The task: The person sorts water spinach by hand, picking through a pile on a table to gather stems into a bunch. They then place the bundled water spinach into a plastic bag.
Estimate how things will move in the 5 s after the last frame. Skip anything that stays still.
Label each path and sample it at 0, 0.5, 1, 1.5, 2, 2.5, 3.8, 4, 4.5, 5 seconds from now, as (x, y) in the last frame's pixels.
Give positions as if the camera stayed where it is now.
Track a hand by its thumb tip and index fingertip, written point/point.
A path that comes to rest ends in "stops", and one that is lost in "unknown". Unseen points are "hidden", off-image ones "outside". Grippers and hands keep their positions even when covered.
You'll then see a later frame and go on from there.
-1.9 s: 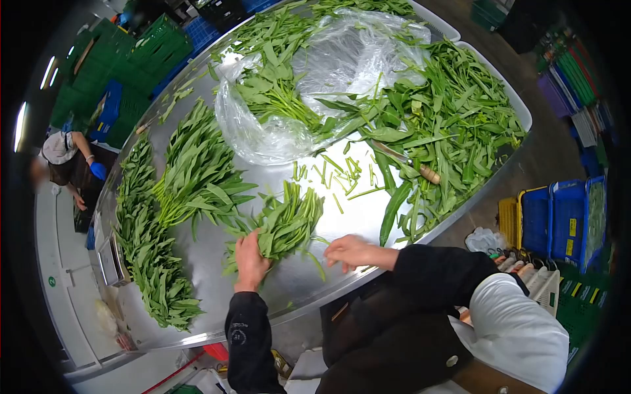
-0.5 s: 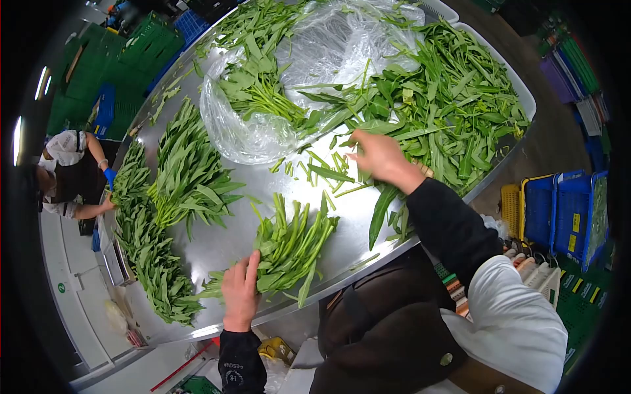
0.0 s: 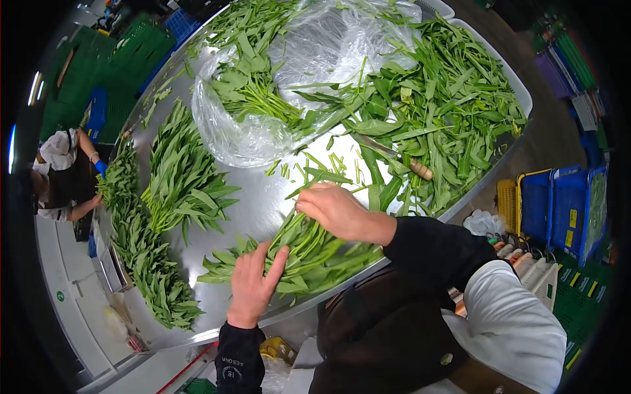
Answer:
bunch of water spinach: (291, 258) (282, 257) (294, 258) (288, 265) (294, 262) (293, 264) (268, 250) (271, 247) (280, 249) (279, 251)
left hand: (272, 270)/(284, 248) (251, 278)/(256, 263) (261, 277)/(262, 266) (262, 284)/(240, 275) (270, 280)/(246, 272) (264, 278)/(265, 272) (263, 276)/(236, 250) (266, 271)/(244, 245) (273, 272)/(252, 246) (269, 272)/(240, 245)
right hand: (300, 209)/(306, 211) (350, 134)/(352, 128) (297, 197)/(294, 217) (323, 199)/(316, 195) (321, 242)/(311, 234) (305, 233)/(305, 239) (336, 157)/(335, 138) (300, 197)/(300, 178) (290, 232)/(283, 211) (323, 247)/(318, 251)

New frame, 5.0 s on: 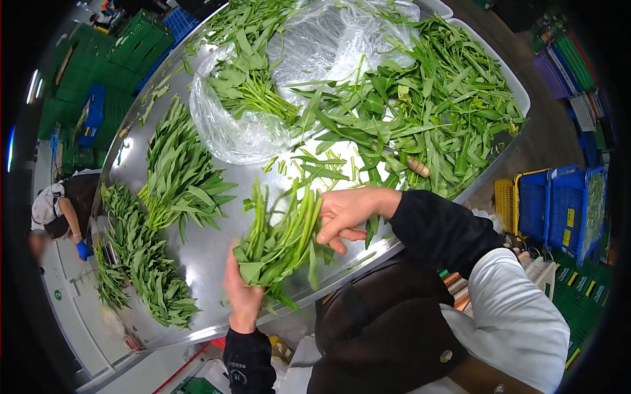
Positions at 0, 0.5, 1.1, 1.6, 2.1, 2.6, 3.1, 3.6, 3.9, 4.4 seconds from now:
bunch of water spinach: (276, 246) (285, 244) (277, 248) (289, 248) (290, 248) (277, 249) (278, 258) (272, 261) (281, 272) (276, 284)
left hand: (265, 269)/(237, 241) (284, 264)/(248, 236) (271, 274)/(249, 249) (274, 271)/(252, 243) (278, 268)/(255, 239) (269, 274)/(254, 254) (283, 285)/(274, 266) (284, 285)/(271, 267) (293, 303)/(279, 276) (274, 314)/(271, 297)
right hand: (320, 242)/(314, 247) (305, 224)/(302, 222) (362, 131)/(365, 100) (302, 198)/(300, 197) (305, 228)/(304, 227) (335, 184)/(338, 170) (326, 185)/(331, 201) (302, 231)/(301, 219) (310, 218)/(300, 225) (344, 147)/(347, 156)

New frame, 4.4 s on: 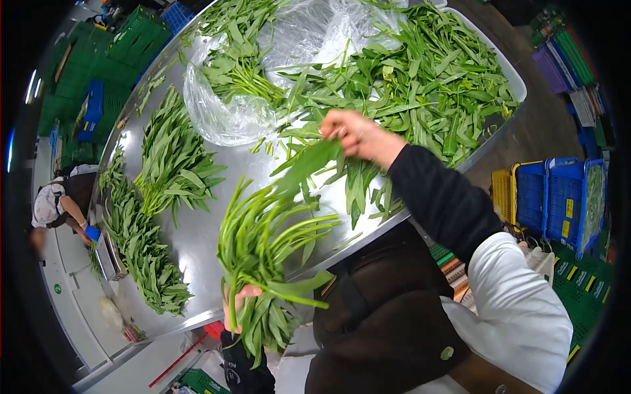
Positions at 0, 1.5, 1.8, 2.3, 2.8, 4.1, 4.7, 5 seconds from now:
bunch of water spinach: (258, 261) (226, 279) (201, 297) (197, 258) (202, 233) (230, 237) (230, 240) (235, 241)
left hand: (256, 292)/(254, 275) (232, 311)/(233, 289) (212, 322)/(212, 309) (204, 279)/(195, 270) (204, 257)/(195, 247) (237, 269)/(217, 229) (283, 244)/(286, 237) (275, 235)/(279, 226)
right hand: (324, 123)/(327, 132) (300, 149)/(300, 153) (255, 189)/(252, 179) (332, 183)/(316, 171) (248, 236)/(245, 238) (277, 229)/(288, 229) (217, 195)/(210, 196) (259, 225)/(280, 219)

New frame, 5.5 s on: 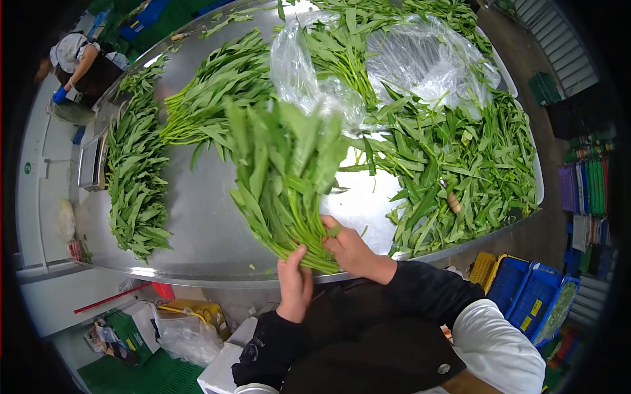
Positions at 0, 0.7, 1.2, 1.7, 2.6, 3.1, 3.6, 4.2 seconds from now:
bunch of water spinach: (288, 187) (297, 184) (293, 189) (293, 187) (295, 190) (305, 188) stops
left hand: (301, 247)/(301, 233) (256, 260)/(252, 253) (293, 229)/(294, 223) (309, 241)/(309, 227) (328, 241)/(317, 219) (327, 238)/(317, 221) (317, 228)/(317, 223) (324, 246)/(321, 224)
right hand: (323, 236)/(314, 230) (358, 212)/(342, 205) (310, 233)/(308, 240) (319, 227)/(320, 216) (330, 224)/(328, 218) (338, 239)/(342, 235) (341, 241)/(342, 234) (324, 231)/(323, 223)

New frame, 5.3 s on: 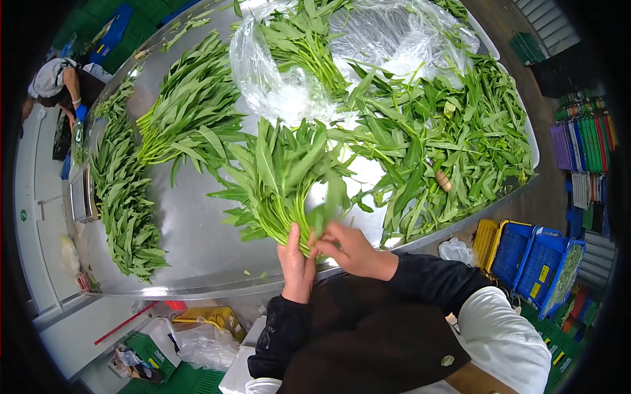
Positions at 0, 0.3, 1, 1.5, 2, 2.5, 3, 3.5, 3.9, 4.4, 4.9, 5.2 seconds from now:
bunch of water spinach: (281, 187) (277, 190) (281, 189) (282, 191) (287, 192) (293, 190) (293, 189) (290, 186) (241, 222) (243, 227) (242, 225) (238, 224)
broad green leaf: (331, 200) (372, 235) (379, 190) (379, 190) (379, 190) (379, 190) (379, 190) (379, 190) hidden hidden hidden hidden
left hand: (293, 224)/(300, 220) (290, 223)/(299, 224) (313, 242)/(307, 225) (285, 244)/(305, 223) (318, 238)/(319, 220) (324, 241)/(315, 221) (333, 229)/(336, 224) (315, 242)/(311, 239) (203, 260)/(207, 241) (204, 265)/(208, 246) (204, 263)/(204, 246) (200, 268)/(201, 254)
right hand: (320, 241)/(318, 235) (333, 259)/(324, 253) (289, 234)/(294, 224) (306, 249)/(309, 245) (335, 218)/(329, 207) (316, 212)/(318, 201) (343, 239)/(336, 241) (367, 231)/(368, 229) (357, 212)/(352, 193) (353, 219)/(348, 206) stops

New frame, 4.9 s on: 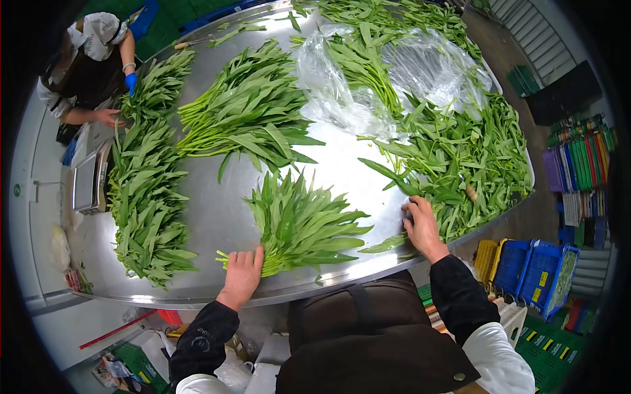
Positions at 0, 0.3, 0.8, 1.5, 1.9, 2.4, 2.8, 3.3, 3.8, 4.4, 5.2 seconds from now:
bunch of water spinach: (296, 229) (301, 225) (269, 227) (265, 228) (278, 215) (251, 140) stops
bunch of water spinach: (367, 67) (367, 67) (367, 67) (367, 67) (367, 67) (367, 67) (362, 64) (368, 70) (396, 52) (424, 52) (317, 195)
clear plastic bag: (396, 81) (396, 81) (396, 81) (396, 81) (396, 81) (396, 81) (396, 81) (399, 77) (397, 75) (505, 87) (505, 87)
left hand: (255, 266)/(259, 246) (262, 268)/(267, 251) (262, 281)/(267, 271) (267, 279)/(265, 268) (251, 264)/(253, 248) (203, 161)/(201, 144) (202, 156)/(194, 117) (362, 141)/(362, 124) (351, 161)/(355, 135) (396, 216)/(408, 192) (363, 212)/(358, 195)
right hand: (408, 222)/(407, 210) (408, 222)/(407, 210) (393, 215)/(392, 202) (334, 229)/(330, 220) (357, 220)/(353, 214) (391, 155)/(390, 151) (377, 93)/(389, 85) (382, 94)/(394, 85) (409, 61)/(408, 65) (441, 125)/(437, 112) (462, 186)/(468, 179)

